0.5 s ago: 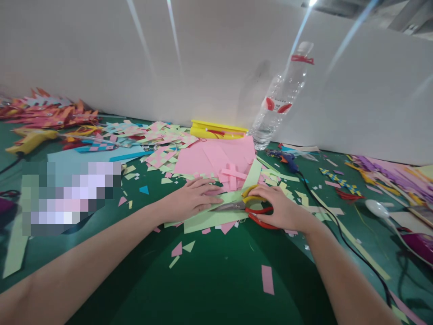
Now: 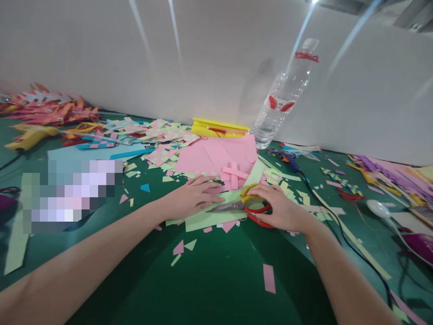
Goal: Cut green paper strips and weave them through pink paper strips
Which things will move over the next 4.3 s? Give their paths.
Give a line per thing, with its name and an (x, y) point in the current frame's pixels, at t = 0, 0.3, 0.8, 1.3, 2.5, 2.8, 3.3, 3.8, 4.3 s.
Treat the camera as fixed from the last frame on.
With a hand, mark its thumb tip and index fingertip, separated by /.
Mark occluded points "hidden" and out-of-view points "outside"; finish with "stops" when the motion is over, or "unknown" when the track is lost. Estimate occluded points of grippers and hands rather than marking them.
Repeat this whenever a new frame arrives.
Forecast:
red and yellow scissors: (245, 206) (243, 207) (237, 209) (238, 212) (239, 208) (236, 209) (231, 211) (225, 213) (220, 213)
light green paper sheet: (210, 217) (209, 217) (208, 217) (211, 215) (215, 203) (215, 203) (213, 204) (211, 206) (210, 206)
right hand: (253, 214)/(246, 199) (251, 216)/(243, 202) (246, 218)/(238, 205) (246, 220)/(239, 206) (248, 218)/(240, 202) (246, 217)/(237, 201) (241, 219)/(232, 204) (235, 220)/(226, 205) (230, 222)/(222, 207)

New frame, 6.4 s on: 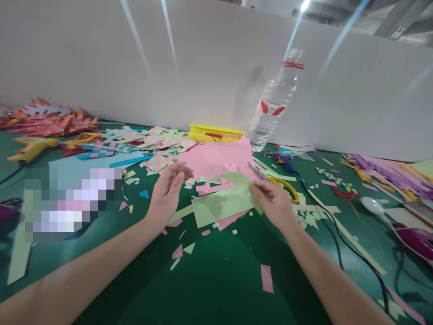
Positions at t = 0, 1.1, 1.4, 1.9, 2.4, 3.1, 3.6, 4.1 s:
wide light green paper strip: (242, 185) (185, 186) (180, 183) (183, 174) (175, 183) (174, 174) (172, 175) (181, 171)
left hand: (184, 174)/(189, 167) (208, 203)/(206, 192) (199, 187)/(194, 184) (199, 185)/(198, 171) (208, 197)/(209, 189) (203, 187)/(202, 185) (203, 187)/(201, 187) (190, 174)/(189, 176)
right hand: (251, 188)/(248, 187) (209, 200)/(210, 190) (209, 205)/(217, 190) (215, 201)/(217, 200) (214, 201)/(215, 200) (217, 193)/(214, 196) (217, 193)/(214, 195) (221, 190)/(218, 194)

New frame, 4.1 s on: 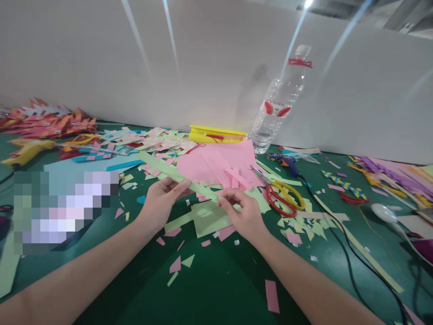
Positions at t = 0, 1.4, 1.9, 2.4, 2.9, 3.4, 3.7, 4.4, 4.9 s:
light green paper sheet: (213, 217) (213, 217) (213, 217) (213, 217) (213, 217) (213, 217) (213, 217) (231, 223) (229, 221)
wide light green paper strip: (180, 178) (253, 190) (266, 195) (256, 184) (236, 185) (215, 181) (208, 185) (222, 200) (218, 201)
left hand: (190, 181)/(188, 182) (214, 209)/(214, 213) (215, 210)/(216, 216) (214, 208)/(212, 215) (205, 200)/(199, 208) (186, 183)/(187, 180) (176, 181)/(180, 175) (201, 212)/(206, 198) (194, 201)/(204, 191)
right hand: (222, 198)/(220, 202) (217, 201)/(228, 220) (214, 206)/(216, 211) (226, 194)/(235, 216) (253, 173)/(260, 193) (251, 175)/(256, 191) (243, 184)/(251, 199) (278, 194)/(278, 187) (273, 194)/(278, 186)

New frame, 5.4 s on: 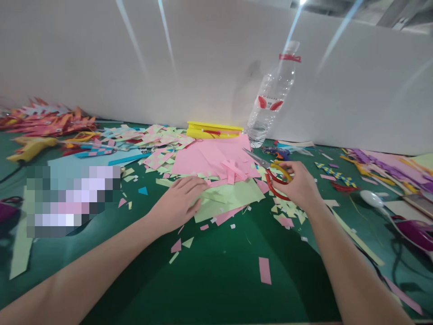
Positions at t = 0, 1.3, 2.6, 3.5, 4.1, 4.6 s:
red and yellow scissors: (271, 172) (251, 195) (257, 192) (249, 195) stops
light green paper sheet: (227, 200) (219, 202) (222, 200) (218, 202) stops
left hand: (199, 198)/(209, 189) (200, 195)/(204, 199) (213, 202)/(221, 197) (212, 192)/(219, 190) (210, 194)/(223, 195) (207, 192)/(222, 194)
right hand: (271, 179)/(279, 167) (261, 204)/(253, 189) (264, 202)/(257, 186) (257, 204)/(250, 189) (258, 204)/(250, 189) (257, 199)/(247, 187)

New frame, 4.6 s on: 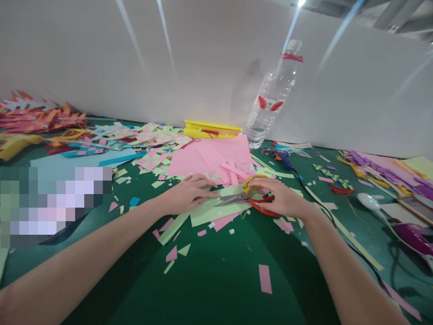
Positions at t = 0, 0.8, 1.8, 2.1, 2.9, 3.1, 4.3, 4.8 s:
red and yellow scissors: (248, 197) (244, 198) (241, 201) (247, 203) (242, 203) (243, 204) (240, 206) (234, 208)
narrow light green paper strip: (174, 228) (174, 228) (179, 232) (191, 240) stops
left hand: (205, 196)/(220, 197) (202, 195)/(220, 197) (208, 196)/(221, 197) (217, 197)/(228, 196) (199, 204)/(217, 202) stops
right hand: (257, 203)/(247, 190) (252, 206)/(243, 193) (249, 210)/(241, 196) (255, 209)/(248, 197) (252, 211)/(244, 198) (253, 212)/(245, 198) (249, 214)/(241, 200) (245, 215)/(236, 201)

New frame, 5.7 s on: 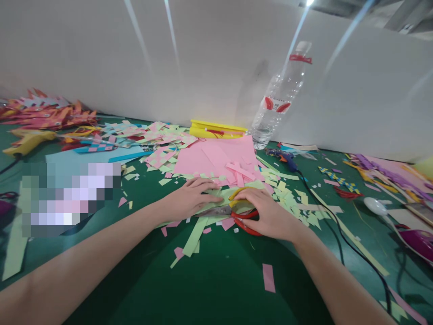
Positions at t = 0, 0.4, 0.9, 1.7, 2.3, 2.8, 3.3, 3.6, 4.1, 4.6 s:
red and yellow scissors: (231, 211) (230, 213) (245, 204) (240, 207) (238, 210) (230, 215) (236, 211) (235, 213) (235, 213) (232, 215)
left hand: (206, 202)/(222, 202) (206, 201)/(222, 201) (226, 192)/(234, 187) (206, 204)/(221, 203) (206, 203)/(221, 204) (206, 203)/(220, 204) stops
right hand: (240, 219)/(234, 205) (241, 221)/(234, 206) (254, 214)/(247, 200) (250, 215)/(242, 200) (248, 219)/(238, 204) (243, 223)/(232, 208) (248, 220)/(239, 206) (248, 221)/(238, 207) (248, 222)/(238, 207) (244, 224)/(234, 209)

